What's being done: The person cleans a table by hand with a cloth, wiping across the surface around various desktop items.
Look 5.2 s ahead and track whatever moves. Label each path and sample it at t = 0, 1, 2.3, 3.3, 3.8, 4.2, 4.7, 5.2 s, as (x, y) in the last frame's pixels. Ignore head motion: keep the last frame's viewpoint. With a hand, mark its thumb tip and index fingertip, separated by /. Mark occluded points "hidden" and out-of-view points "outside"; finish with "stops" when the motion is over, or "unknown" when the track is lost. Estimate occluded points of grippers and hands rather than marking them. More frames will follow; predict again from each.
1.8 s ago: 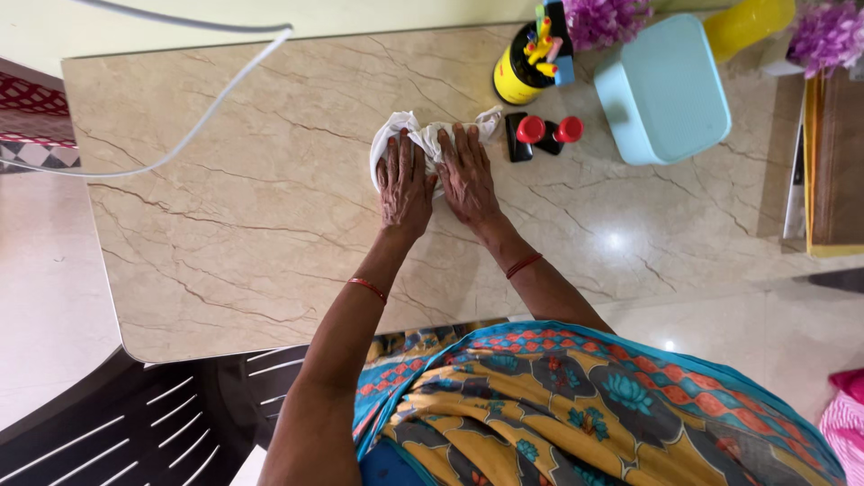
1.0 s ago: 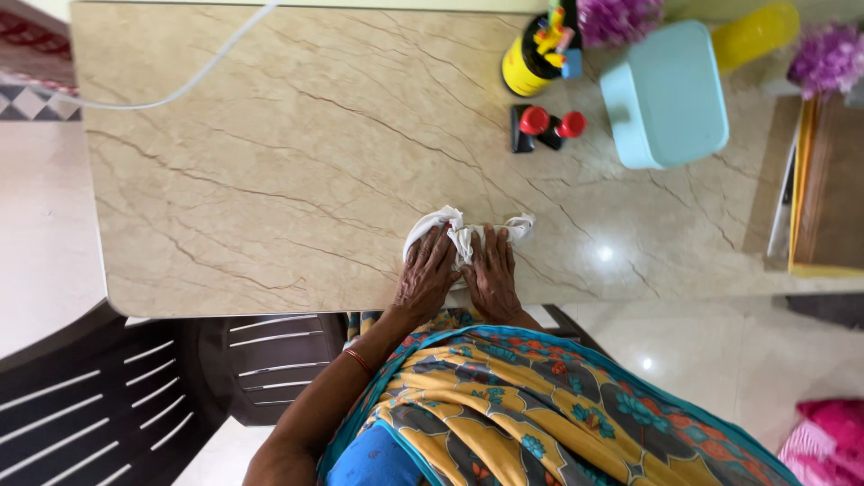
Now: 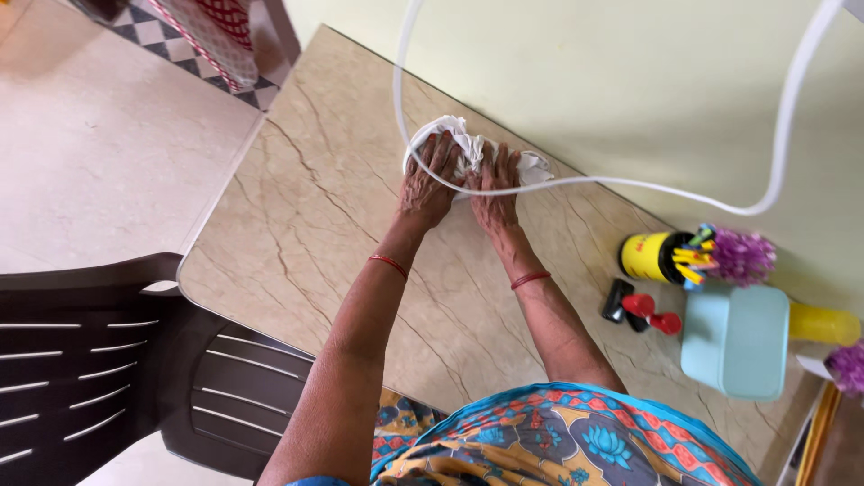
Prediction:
white cleaning cloth: (470, 153) (366, 61) (300, 326) (383, 114) (396, 88) (395, 162) (386, 327) (334, 325)
left hand: (462, 179)/(454, 146) (379, 83)/(352, 59) (336, 355)/(302, 338) (400, 146)/(375, 115) (409, 121)/(389, 91) (406, 197)/(385, 165) (404, 365)/(382, 335) (360, 360)/(328, 334)
right hand: (468, 175)/(485, 145) (380, 66)/(366, 34) (326, 338)/(299, 315) (398, 127)/(393, 98) (411, 105)/(408, 76) (407, 178)/(405, 149) (404, 347)/(397, 317) (354, 343)/(338, 313)

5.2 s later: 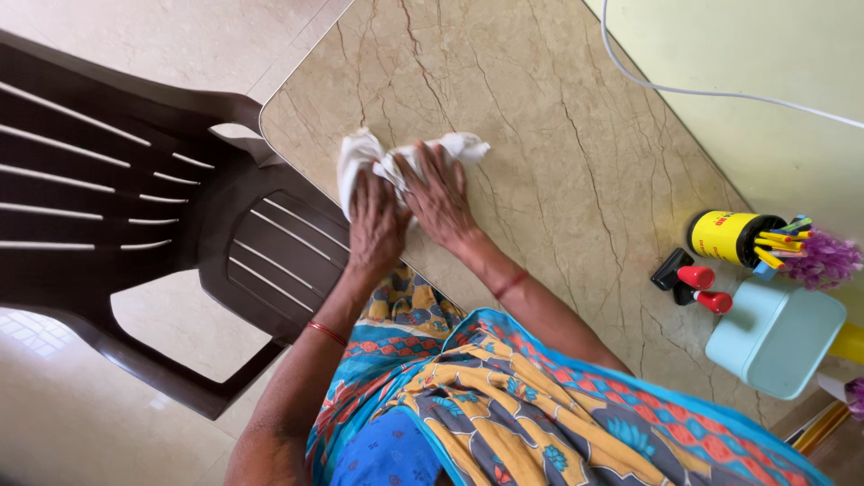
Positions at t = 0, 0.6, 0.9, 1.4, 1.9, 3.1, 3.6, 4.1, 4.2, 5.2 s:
white cleaning cloth: (393, 169) (437, 236) (490, 235) (555, 110) (584, 18) (539, 48) outside (522, 24) (522, 52) (651, 76)
left hand: (412, 212)/(386, 176) (439, 277)/(430, 246) (481, 276)/(484, 238) (548, 152)/(553, 109) (576, 57)/(581, 13) (532, 87)/(533, 48) outside (518, 63)/(517, 20) (517, 92)/(516, 51) (634, 110)/(652, 69)
right hand: (407, 195)/(399, 158) (445, 265)/(448, 231) (490, 266)/(502, 233) (550, 141)/(568, 107) (584, 43)/(600, 12) (539, 78)/(556, 42) outside (525, 54)/(538, 18) (523, 84)/(537, 47) (642, 104)/(666, 76)

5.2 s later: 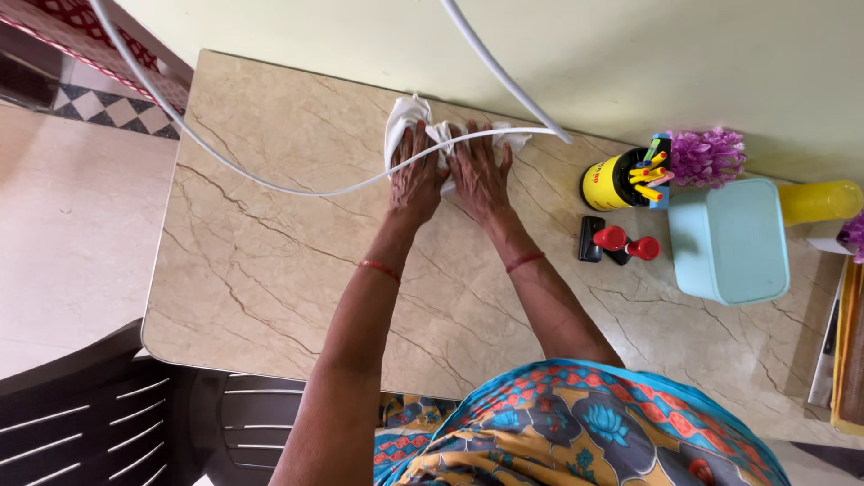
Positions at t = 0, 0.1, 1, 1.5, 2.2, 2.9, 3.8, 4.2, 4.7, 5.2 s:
white cleaning cloth: (440, 138) (443, 127) (477, 212) (512, 152) (485, 315) (375, 360) (325, 392) (217, 355) (167, 342) (244, 307)
left hand: (447, 172)/(435, 134) (450, 161)/(439, 125) (479, 243)/(474, 211) (511, 186)/(506, 148) (481, 353)/(478, 317) (393, 407)/(380, 375) (348, 435)/(321, 405) (258, 387)/(211, 369) (214, 368)/(168, 354) (275, 341)/(240, 317)
right hand: (451, 161)/(454, 129) (455, 148)/(458, 117) (486, 237)/(495, 205) (518, 173)/(529, 141) (490, 343)/(503, 312) (372, 383)/(377, 344) (333, 412)/(325, 374) (237, 369)/(205, 339) (191, 354)/(158, 321) (263, 316)/(241, 285)

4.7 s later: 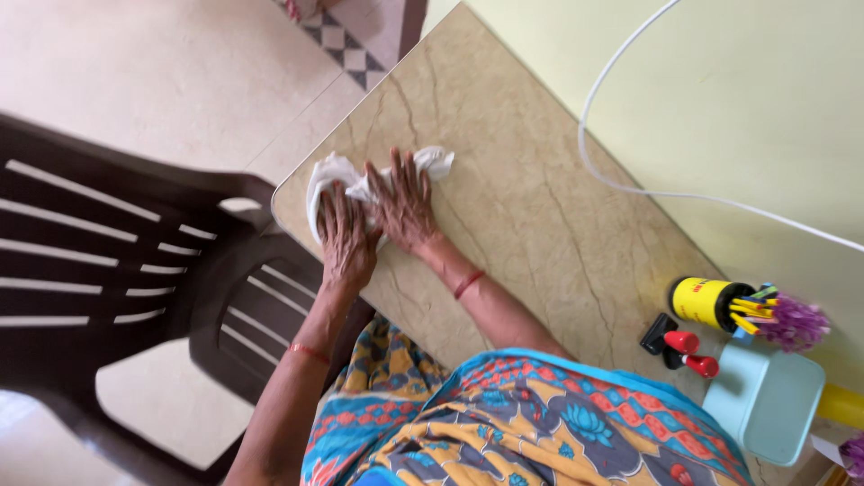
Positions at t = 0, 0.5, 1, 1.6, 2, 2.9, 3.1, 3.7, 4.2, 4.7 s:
white cleaning cloth: (362, 188) (435, 198) (464, 91) (488, 49) (495, 50) (484, 301) (543, 260) (612, 278) (689, 230) (617, 349)
left hand: (381, 232)/(356, 197) (443, 240)/(431, 204) (472, 133)/(459, 95) (488, 80)/(479, 45) (493, 74)/(487, 39) (479, 331)/(483, 293) (529, 291)/(538, 257) (591, 303)/(607, 269) (660, 251)/(681, 215) (590, 374)/(607, 345)
right hand: (367, 209)/(369, 167) (438, 215)/(445, 179) (466, 108)/(480, 70) (496, 71)/(507, 41) (502, 70)/(512, 41) (488, 327)/(500, 296) (540, 288)/(558, 259) (609, 303)/(638, 280) (680, 252)/(717, 236) (609, 381)/(643, 361)

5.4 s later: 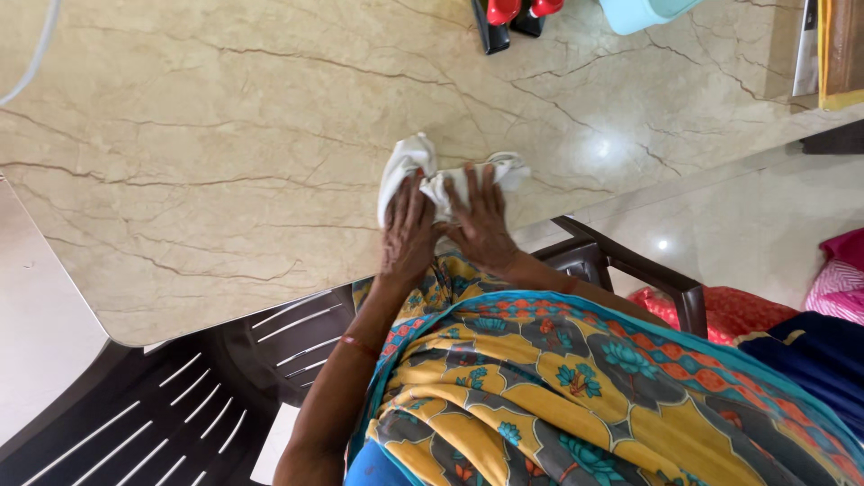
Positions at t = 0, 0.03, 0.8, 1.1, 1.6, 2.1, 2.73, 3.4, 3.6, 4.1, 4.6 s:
white cleaning cloth: (437, 186) (429, 190) (418, 205) (460, 206) (295, 224) (137, 271) (102, 259) (88, 131) (38, 85) (4, 27) (67, 53)
left hand: (447, 224)/(430, 191) (440, 227)/(422, 194) (433, 238)/(417, 204) (457, 243)/(450, 206) (320, 257)/(290, 237) (175, 282)/(128, 278) (146, 265)/(105, 262) (130, 151)/(78, 137) (82, 108)/(26, 95) (37, 48)/outside (102, 76)/(48, 55)
right hand: (440, 227)/(448, 180) (433, 230)/(439, 183) (438, 236)/(429, 202) (472, 241)/(473, 200) (326, 257)/(304, 214) (184, 282)/(128, 258) (150, 259)/(96, 242) (135, 145)/(83, 111) (89, 100)/(32, 62) (44, 43)/outside (108, 73)/(69, 32)

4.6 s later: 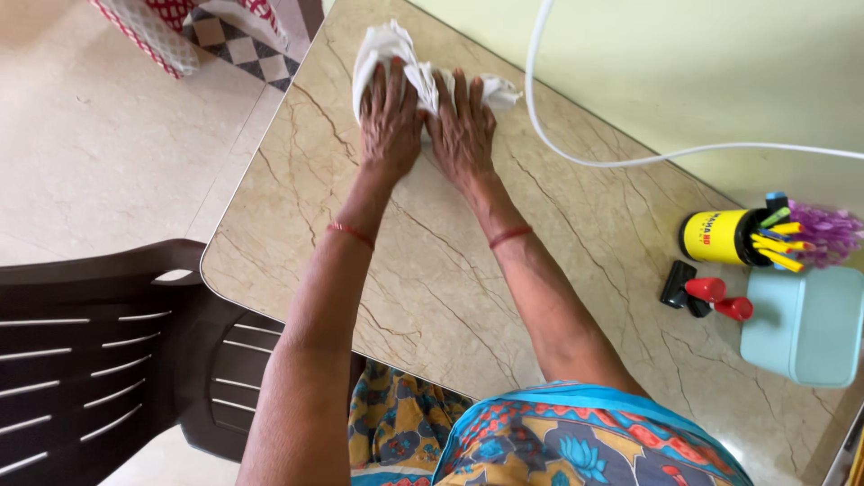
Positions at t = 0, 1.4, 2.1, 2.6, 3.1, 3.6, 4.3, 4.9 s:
white cleaning cloth: (424, 84) (640, 131) (649, 167) (631, 221) (569, 346) (597, 214) (614, 154) (613, 154)
left hand: (425, 113)/(413, 74) (620, 161)/(633, 118) (633, 202)/(645, 164) (603, 260)/(624, 227) (551, 385)/(566, 345) (575, 252)/(584, 207) (589, 193)/(601, 141) (602, 184)/(602, 137)
right hand: (432, 115)/(442, 76) (635, 162)/(665, 126) (641, 181)/(671, 158) (620, 242)/(656, 219) (565, 368)/(595, 342) (583, 226)/(627, 200) (599, 165)/(648, 138) (610, 162)/(657, 151)

